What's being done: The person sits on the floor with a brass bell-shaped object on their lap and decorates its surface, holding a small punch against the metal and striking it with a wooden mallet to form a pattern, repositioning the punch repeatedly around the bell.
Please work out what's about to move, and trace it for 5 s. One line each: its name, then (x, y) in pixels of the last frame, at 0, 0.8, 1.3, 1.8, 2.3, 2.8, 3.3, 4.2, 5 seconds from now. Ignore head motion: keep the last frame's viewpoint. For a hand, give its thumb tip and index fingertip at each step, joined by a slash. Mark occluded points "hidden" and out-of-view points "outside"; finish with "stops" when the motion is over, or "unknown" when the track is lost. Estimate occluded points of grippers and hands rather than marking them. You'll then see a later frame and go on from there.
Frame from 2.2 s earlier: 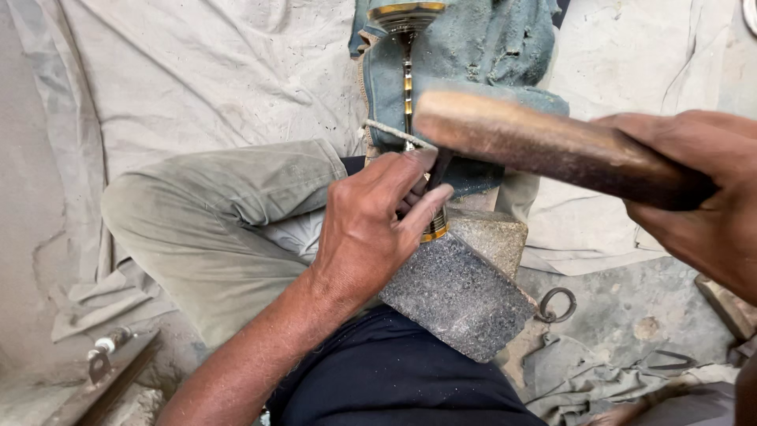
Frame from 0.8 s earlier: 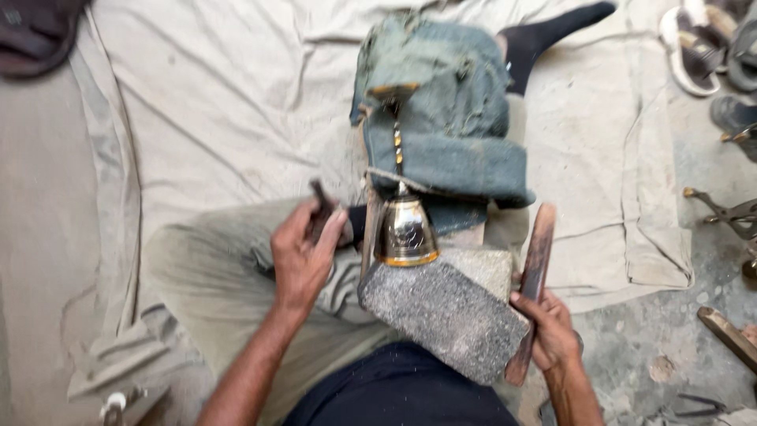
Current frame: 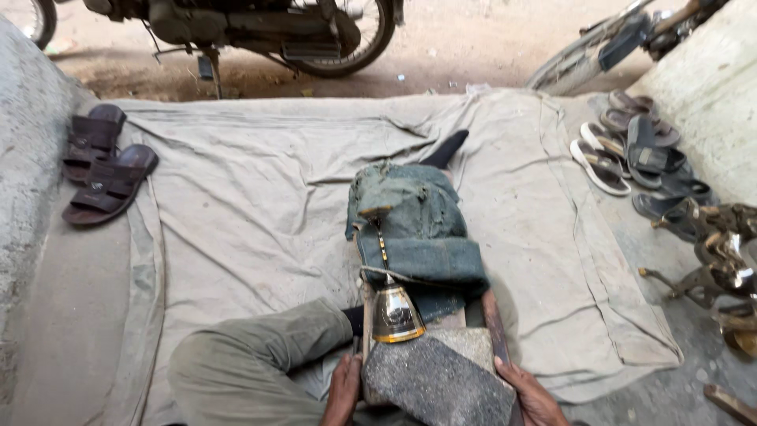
wooden mallet stick: (499, 353) (486, 349) (539, 334) (525, 283) (510, 312) (507, 305) (487, 294) (415, 270) (469, 268)
small dark metal punch: (354, 347) (345, 347) (364, 299) (424, 286) (440, 290) (440, 298) (422, 290) hidden (403, 299)
left hand: (371, 362)/(368, 336) (352, 341)/(349, 344) (378, 313)/(374, 294) (424, 309)/(423, 277) (432, 312)/(446, 279) (430, 320)/(444, 290) (420, 310)/(417, 279) (396, 316)/(374, 307) (413, 307)/(398, 290)
right hand: (497, 357)/(478, 351) (487, 344)/(469, 339) (524, 337)/(521, 321) (518, 335)/(520, 311) (502, 349)/(505, 335) (509, 338)/(508, 318) (520, 313)/(514, 298) (486, 263)/(449, 229) (501, 268)/(485, 247)

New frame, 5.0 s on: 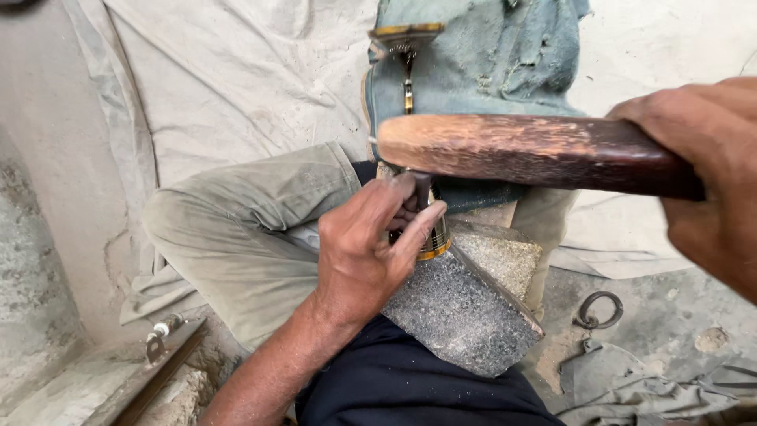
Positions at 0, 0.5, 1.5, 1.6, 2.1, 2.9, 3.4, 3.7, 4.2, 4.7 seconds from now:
wooden mallet stick: (550, 151) (505, 117) (492, 161) (610, 99) (573, 242) (600, 267) (642, 233) (659, 205) (656, 74) (731, 68)
small dark metal punch: (422, 195) (389, 178) (369, 203) (404, 181) (498, 191) (507, 229) (493, 195) (485, 184) (443, 166) (417, 159)
left hand: (435, 209)/(416, 181) (418, 199)/(398, 170) (419, 201)/(394, 189) (435, 196)/(418, 171) (475, 220)/(512, 181) (505, 200)/(508, 224) (469, 223)/(499, 185) (461, 218)/(484, 168) (442, 202)/(442, 155) (431, 196)/(416, 143)
right hand: (615, 162)/(598, 116) (618, 143)/(606, 86) (607, 210)/(626, 133) (617, 200)/(664, 126) (545, 282)/(557, 267) (542, 268)/(554, 263) (567, 250)/(580, 236) (590, 236)/(599, 201) (612, 174)/(619, 143) (653, 163)/(673, 111)

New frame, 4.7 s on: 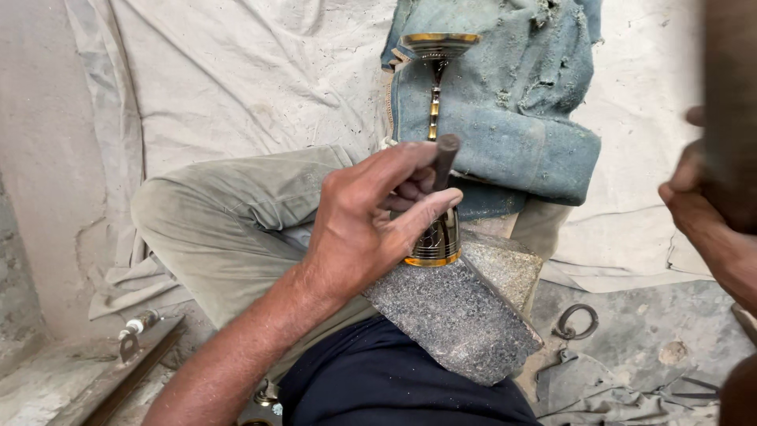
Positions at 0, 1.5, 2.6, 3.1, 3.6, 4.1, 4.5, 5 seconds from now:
wooden mallet stick: (731, 106) (530, 116) (606, 227) (575, 245) (654, 267) (521, 230) (528, 206) (679, 225)
small dark metal punch: (442, 168) (413, 174) (513, 181) (515, 201) (438, 163) (382, 180) (386, 187) (479, 164)
left hand: (453, 206)/(443, 152) (438, 196)/(412, 180) (490, 214)/(525, 162) (483, 222)/(521, 188) (438, 199)/(459, 149) (396, 200)/(401, 164) (394, 223)/(391, 186) (460, 206)/(484, 152)
right hand: (654, 188)/(676, 141) (630, 111)/(587, 59) (557, 269)/(573, 257) (549, 280)/(567, 271) (579, 272)/(597, 260) (499, 275)/(484, 200) (502, 259)/(495, 214) (577, 283)/(588, 216)

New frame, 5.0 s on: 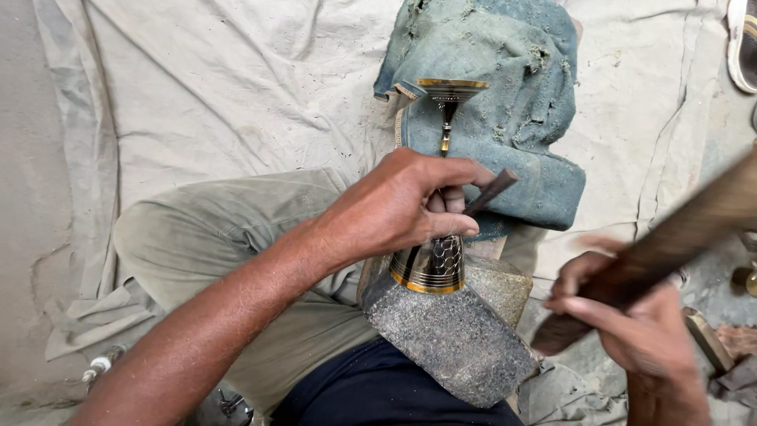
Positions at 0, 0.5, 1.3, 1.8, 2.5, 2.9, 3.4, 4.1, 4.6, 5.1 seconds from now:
wooden mallet stick: (656, 254) (672, 269) (597, 302) (691, 256) (644, 185) (554, 69) (575, 88) (670, 255) (732, 345) (716, 324)
small dark metal punch: (483, 199) (506, 220) (501, 266) (464, 200) (471, 198) (418, 189) (419, 194) (500, 221) (507, 268) (453, 200)
left hand: (466, 237)/(487, 188) (484, 255)/(524, 207) (493, 259)/(527, 262) (460, 239)/(474, 183) (457, 239)/(471, 193) (435, 222)/(419, 181) (442, 226)/(427, 190) (478, 254)/(506, 209) (472, 267)/(505, 258) (453, 240)/(462, 192)
right hand: (571, 307)/(577, 246) (583, 297)/(598, 290) (566, 318)/(595, 314) (594, 295)/(632, 236) (639, 243)/(637, 186) (573, 141)/(565, 68) (644, 144)/(651, 119) (622, 307)/(641, 268) (606, 321)/(633, 322) (662, 323)/(724, 273)

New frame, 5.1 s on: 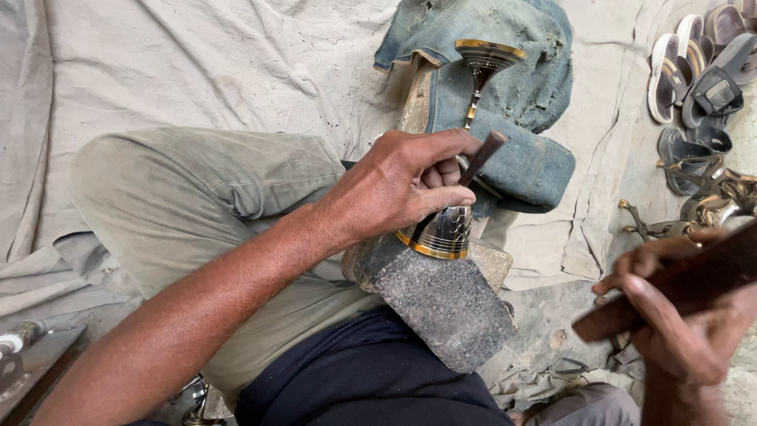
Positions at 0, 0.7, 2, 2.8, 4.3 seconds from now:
wooden mallet stick: (680, 282) (627, 111) (648, 148) (637, 293) (605, 104)
small dark metal punch: (473, 167) (472, 168) (487, 174) (512, 240) (447, 175)
left hand: (468, 206)/(484, 159) (466, 208)/(474, 157) (478, 212)/(486, 164) (477, 252)/(513, 231) (452, 210)/(447, 166)
right hand: (638, 282)/(687, 241) (610, 190)/(634, 134) (603, 228)/(614, 209) (576, 297)/(602, 294) (598, 172)/(616, 100)

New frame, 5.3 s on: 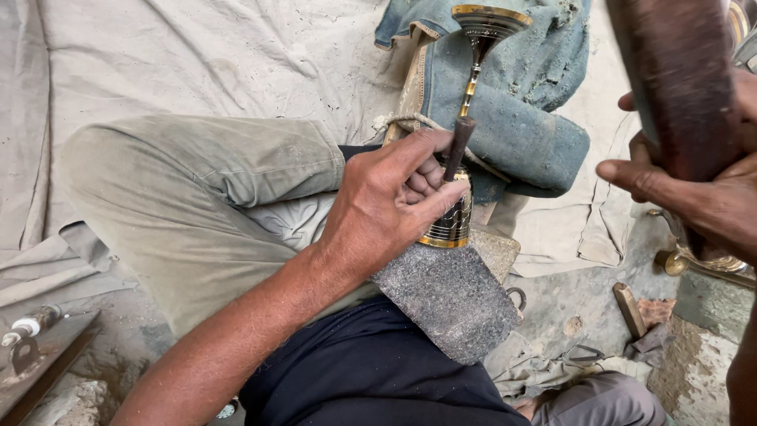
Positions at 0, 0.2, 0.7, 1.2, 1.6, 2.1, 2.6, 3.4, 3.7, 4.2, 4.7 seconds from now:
wooden mallet stick: (684, 106) (605, 122) (691, 244) (664, 302) (694, 304) (694, 150) (608, 99) (646, 87) (623, 131) (691, 271) (718, 143)
small dark metal punch: (457, 151) (477, 162) (515, 203) (511, 239) (504, 197) (469, 166) (446, 169) (447, 168) (466, 175) (477, 174) (469, 175)
left hand: (462, 192)/(456, 141) (472, 202)/(476, 147) (486, 231)/(518, 193) (476, 250)/(513, 233) (489, 223)/(532, 210) (464, 209)/(472, 152) (455, 206)/(443, 155) (459, 203)/(444, 161) (468, 209)/(464, 163) (472, 213)/(482, 166) (456, 215)/(471, 163)
right hand: (607, 165)/(627, 111) (624, 202)/(639, 177) (598, 283)/(618, 278) (587, 291)/(611, 293) (587, 280)/(612, 279) (613, 232)/(641, 214) (651, 198)/(662, 188) (641, 184)/(662, 112) (621, 208)/(642, 194) (635, 248)/(666, 238) (626, 235)/(650, 212)

